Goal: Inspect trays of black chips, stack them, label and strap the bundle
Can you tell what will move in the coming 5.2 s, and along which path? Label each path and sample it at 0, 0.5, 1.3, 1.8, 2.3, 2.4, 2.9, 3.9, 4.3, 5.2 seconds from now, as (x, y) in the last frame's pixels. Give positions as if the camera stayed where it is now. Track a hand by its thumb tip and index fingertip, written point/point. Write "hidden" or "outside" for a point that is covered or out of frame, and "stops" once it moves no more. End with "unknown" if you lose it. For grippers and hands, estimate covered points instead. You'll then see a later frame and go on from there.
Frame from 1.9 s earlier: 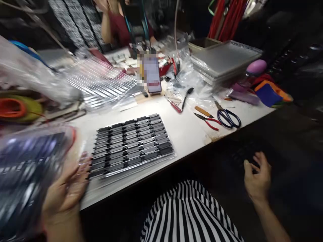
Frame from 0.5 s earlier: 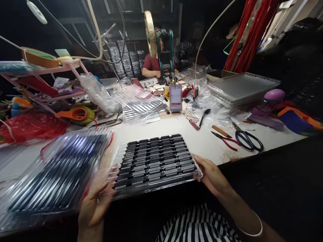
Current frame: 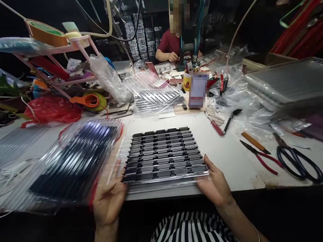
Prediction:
clear tray of black chips: (160, 157) (160, 154) (163, 158) (167, 153) (165, 150) stops
left hand: (116, 182)/(110, 160) (117, 182)/(114, 158) (118, 179)/(118, 158) (121, 173)/(122, 155) (122, 174)/(122, 154) (123, 175)/(122, 154) (121, 167)/(123, 154) (125, 168)/(125, 154) (127, 169)/(127, 154) (123, 168)/(126, 155)
right hand: (203, 154)/(191, 150) (202, 155)/(193, 150) (205, 156)/(195, 150) (209, 156)/(204, 146) stops

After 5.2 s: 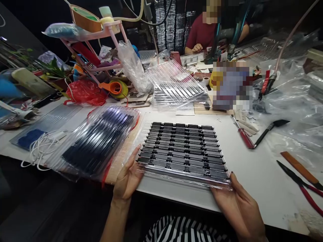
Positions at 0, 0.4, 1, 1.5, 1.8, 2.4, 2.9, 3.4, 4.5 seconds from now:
left hand: (133, 157)/(138, 145) (134, 155)/(138, 144) (135, 155)/(140, 145) (136, 156)/(140, 145) (136, 155)/(141, 145) (136, 155)/(141, 146) (138, 156)/(143, 147) (135, 156)/(142, 148) (136, 156)/(141, 153)
right hand: (231, 171)/(224, 157) (229, 171)/(223, 156) (230, 177)/(222, 161) (230, 176)/(220, 158) (228, 174)/(218, 158) (232, 174)/(222, 159) (233, 176)/(223, 160) (231, 178)/(217, 173) (235, 178)/(219, 173)

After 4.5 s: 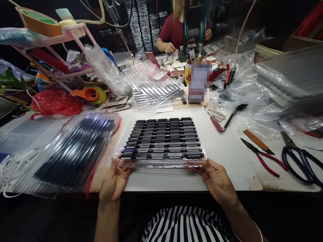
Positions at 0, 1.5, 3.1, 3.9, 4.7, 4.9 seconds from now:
clear tray of black chips: (160, 141) (158, 146) (156, 175) (166, 161) (164, 153) (162, 152)
left hand: (118, 159)/(122, 155) (122, 166)/(123, 155) (138, 151)/(137, 140) (114, 162)/(116, 152) (123, 156)/(121, 146) (124, 156)/(122, 146)
right hand: (204, 159)/(192, 158) (207, 162)/(197, 163) (174, 236)/(162, 204) unknown

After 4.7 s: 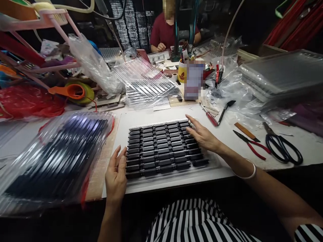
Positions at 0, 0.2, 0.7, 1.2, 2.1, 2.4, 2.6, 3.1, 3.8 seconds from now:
clear tray of black chips: (168, 149) (167, 148) (168, 148) (168, 144) (170, 142) (171, 145) (171, 145) (170, 145) (168, 143)
left hand: (124, 156)/(120, 147) (126, 156)/(121, 146) (128, 150)/(123, 140) (116, 142)/(113, 132) (116, 142)/(111, 131) (122, 143)/(112, 132) (125, 144)/(112, 132) (127, 145)/(113, 132) (118, 144)/(113, 132)
right hand: (187, 127)/(185, 115) (207, 131)/(203, 120) (209, 134)/(206, 124) (209, 136)/(207, 124) (213, 136)/(212, 123) (212, 138)/(212, 123) (211, 139)/(211, 124) stops

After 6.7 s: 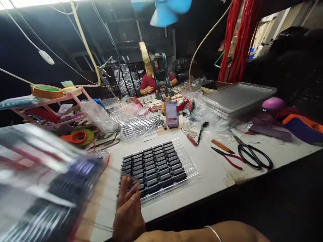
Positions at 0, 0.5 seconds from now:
empty clear ribbed plastic tray: (53, 185) (143, 176)
left hand: (133, 194)/(127, 184) (80, 203)/(83, 197)

